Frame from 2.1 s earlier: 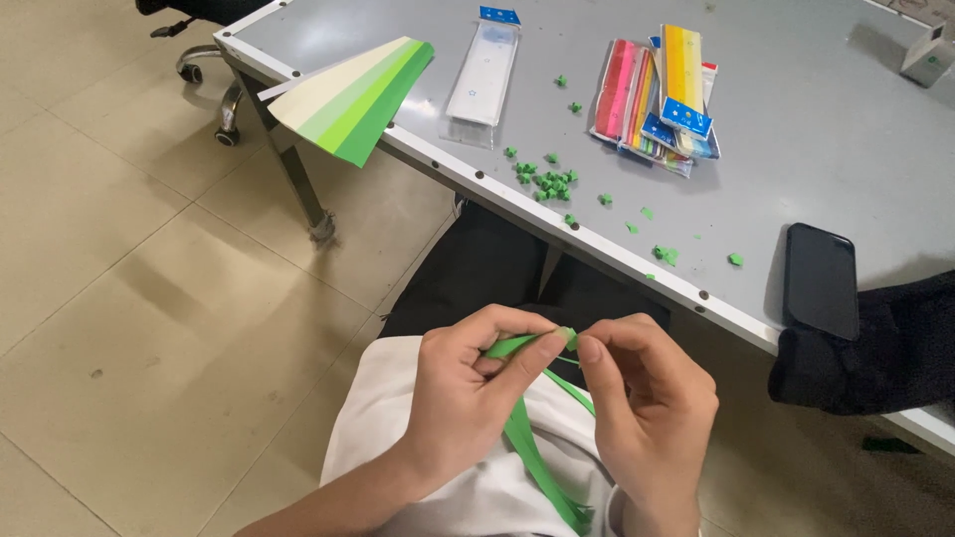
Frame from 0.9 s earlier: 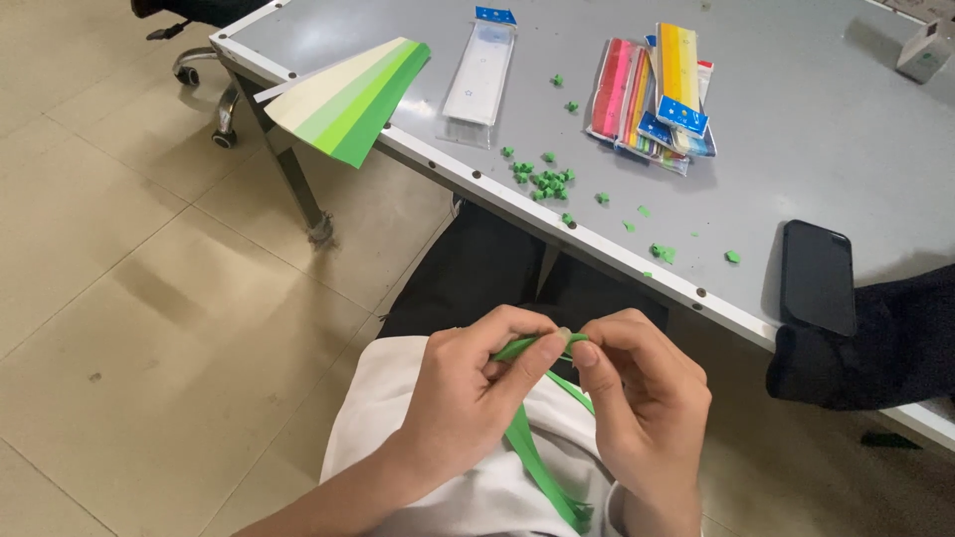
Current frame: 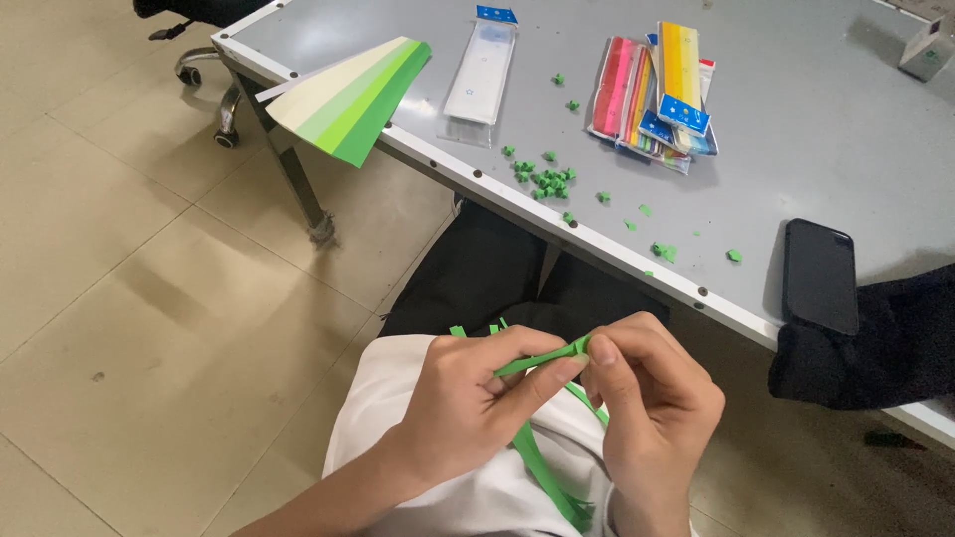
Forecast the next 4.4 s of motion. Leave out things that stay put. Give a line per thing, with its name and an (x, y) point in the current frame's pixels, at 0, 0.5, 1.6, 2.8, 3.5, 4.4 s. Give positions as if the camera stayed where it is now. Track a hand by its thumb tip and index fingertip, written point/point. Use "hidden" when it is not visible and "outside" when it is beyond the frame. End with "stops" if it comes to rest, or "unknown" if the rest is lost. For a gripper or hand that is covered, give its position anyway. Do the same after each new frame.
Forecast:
left hand: (570, 366)/(567, 362) (564, 366)/(561, 376) (565, 354)/(559, 364) (552, 340)/(575, 345) (566, 349)/(573, 344) (559, 342)/(563, 328)
right hand: (598, 338)/(583, 367) (589, 349)/(580, 364) (578, 363)/(573, 376) (592, 353)/(578, 341) (585, 351)/(581, 353) (571, 344)/(571, 336)

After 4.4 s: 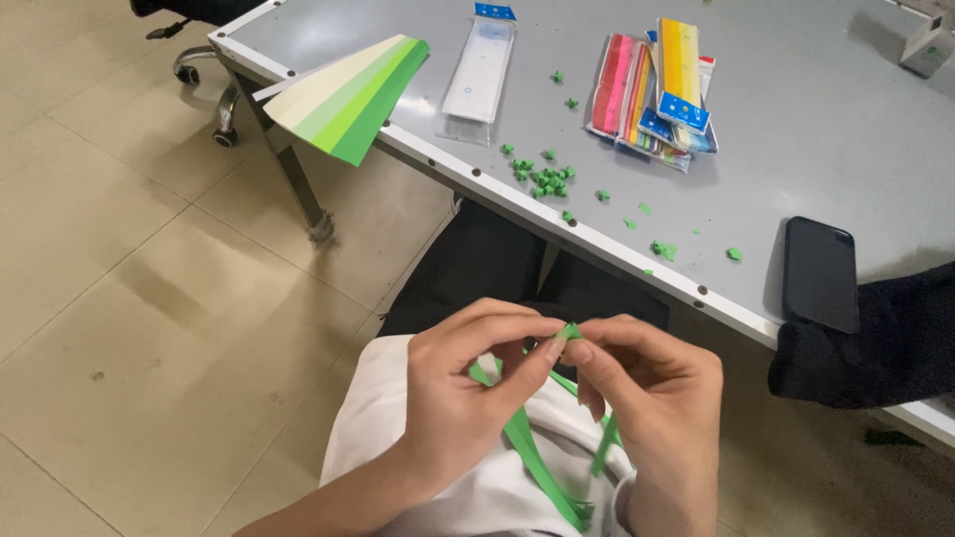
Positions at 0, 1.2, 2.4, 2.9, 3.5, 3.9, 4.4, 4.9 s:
green paper strip for an origami star: (570, 331) (577, 357) (572, 343) (581, 327) (567, 353) (576, 347) (563, 363) (573, 360)
left hand: (558, 342)/(561, 329) (573, 371)/(576, 354) (570, 352)/(574, 348) (562, 338)/(582, 326) (569, 364)/(572, 335) (551, 334)/(583, 341) (565, 364)/(575, 326) (554, 348)/(566, 343)
right hand: (570, 345)/(570, 336) (584, 365)/(580, 381) (582, 343)/(581, 355) (586, 345)/(573, 334) (575, 351)/(553, 368) (584, 354)/(560, 374) (578, 363)/(565, 371) (586, 363)/(574, 367)

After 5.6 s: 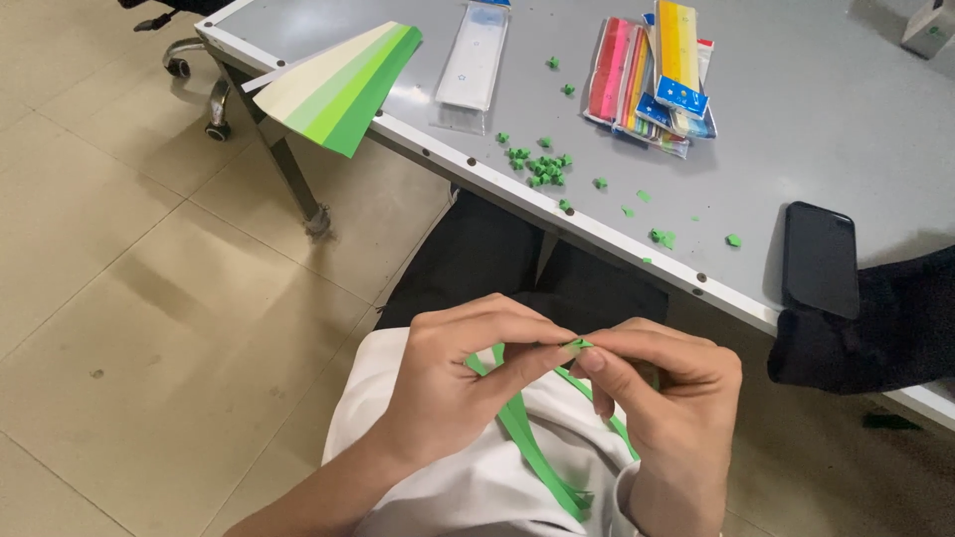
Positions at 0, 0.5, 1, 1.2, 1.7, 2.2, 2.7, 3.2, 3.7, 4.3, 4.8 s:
green paper strip for an origami star: (577, 345) (574, 344) (570, 377) (572, 375) (576, 346) (598, 326) (573, 354) (569, 359) (575, 341) (581, 319) (589, 327)
left hand: (566, 352)/(571, 343) (568, 357)/(573, 321) (572, 394)/(575, 355) (572, 388)/(583, 350) (569, 354)/(574, 353) (569, 332)/(592, 325) (582, 373)/(578, 333) (561, 349)/(588, 333) (570, 359)/(572, 315) (562, 332)/(576, 316) (581, 360)/(579, 305)
right hand: (582, 351)/(577, 349) (583, 352)/(584, 363) (590, 377)/(586, 398) (589, 383)/(575, 376) (583, 354)/(582, 365) (596, 341)/(584, 315) (581, 354)/(573, 354) (576, 354)/(561, 366) (586, 345)/(580, 351) (577, 334)/(566, 326) (609, 333)/(586, 325)

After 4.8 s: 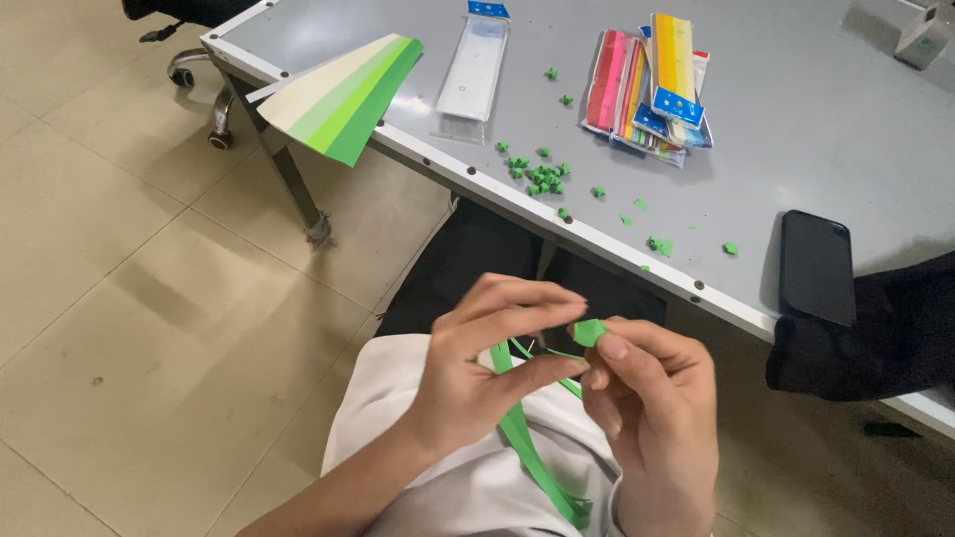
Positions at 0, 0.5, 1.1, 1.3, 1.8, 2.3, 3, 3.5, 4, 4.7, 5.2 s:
green paper strip for an origami star: (588, 331) (569, 337) (563, 340) (564, 344) (571, 336) (577, 321) (567, 321) (561, 355) (561, 352) (572, 351) (572, 343)
left hand: (581, 363)/(579, 309) (558, 341)/(569, 319) (559, 342)/(559, 321) (551, 332)/(563, 332) (560, 339)/(564, 335) (555, 343)/(572, 329) (557, 327)/(569, 311) (569, 357)/(568, 328) (559, 351)/(566, 330) (569, 365)/(571, 335) (563, 337)/(581, 317)
right hand: (608, 337)/(585, 329) (585, 333)/(570, 348) (584, 347)/(563, 342) (575, 353)/(565, 343) (588, 341)/(576, 336) (583, 338)/(569, 321) (576, 325)/(562, 335) (571, 343)/(562, 359) (575, 349)/(555, 360) (592, 350)/(567, 356) (583, 342)/(564, 360)

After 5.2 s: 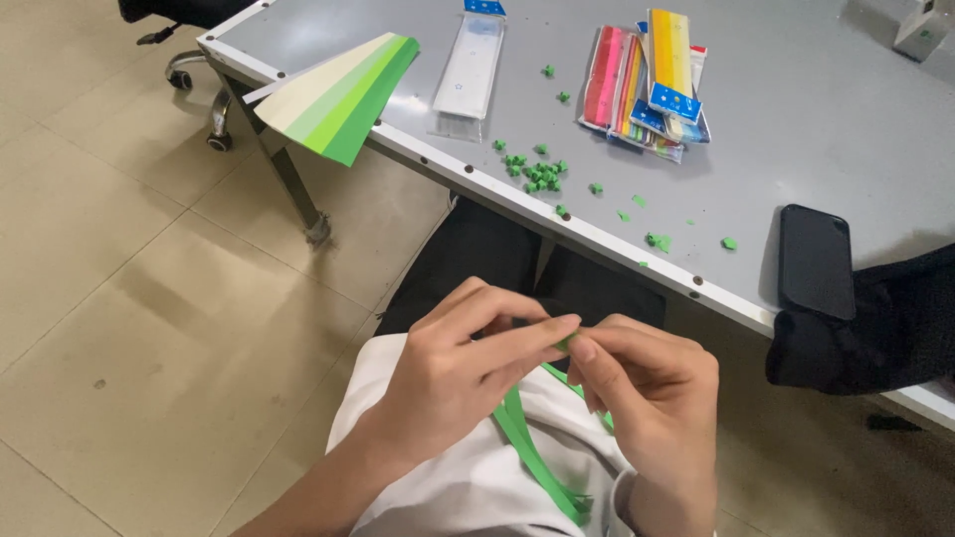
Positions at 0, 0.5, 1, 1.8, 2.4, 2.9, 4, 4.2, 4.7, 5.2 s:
green paper strip for an origami star: (567, 342) (560, 359) (556, 365) (558, 371) (558, 371) (558, 366) (572, 373) (574, 380) (563, 351) (565, 343)
left hand: (558, 336)/(574, 315) (555, 371)/(580, 336) (551, 377)/(570, 350) (563, 388)/(574, 352) (565, 387)/(574, 353) (566, 385)/(575, 351) (579, 392)/(574, 360) (578, 390)/(581, 368) (577, 380)/(561, 339) (578, 374)/(567, 334)
right hand: (577, 340)/(559, 359) (572, 350)/(566, 370) (563, 361)/(565, 376) (569, 366)/(562, 381) (573, 366)/(566, 384) (576, 361)/(566, 380) (586, 375)/(588, 382) (583, 380)/(592, 381) (578, 368)/(585, 341) (577, 351)/(592, 341)

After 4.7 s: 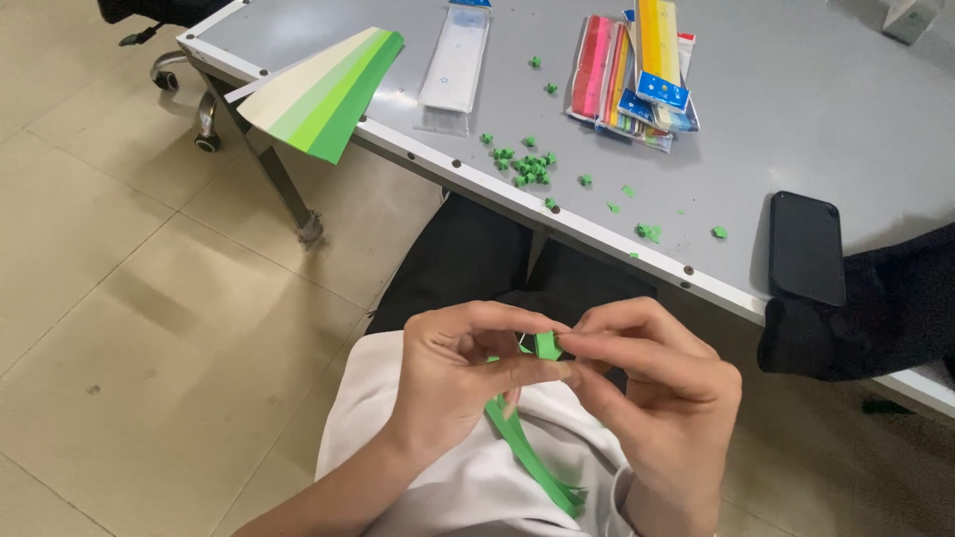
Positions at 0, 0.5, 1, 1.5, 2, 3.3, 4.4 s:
green paper strip for an origami star: (548, 346) (549, 338) (549, 332) (555, 348) (558, 348) (565, 356) (553, 356)
left hand: (563, 375)/(546, 334) (562, 368)/(551, 329) (558, 360)/(549, 319) (566, 375)/(558, 337) (563, 378)/(567, 323) (536, 344)/(536, 368) (572, 372)/(559, 328)
right hand: (562, 363)/(568, 336) (561, 346)/(576, 335) (574, 341)/(579, 317) (577, 357)/(558, 347) (572, 352)/(572, 367) (542, 368)/(564, 332) (570, 352)/(582, 312)

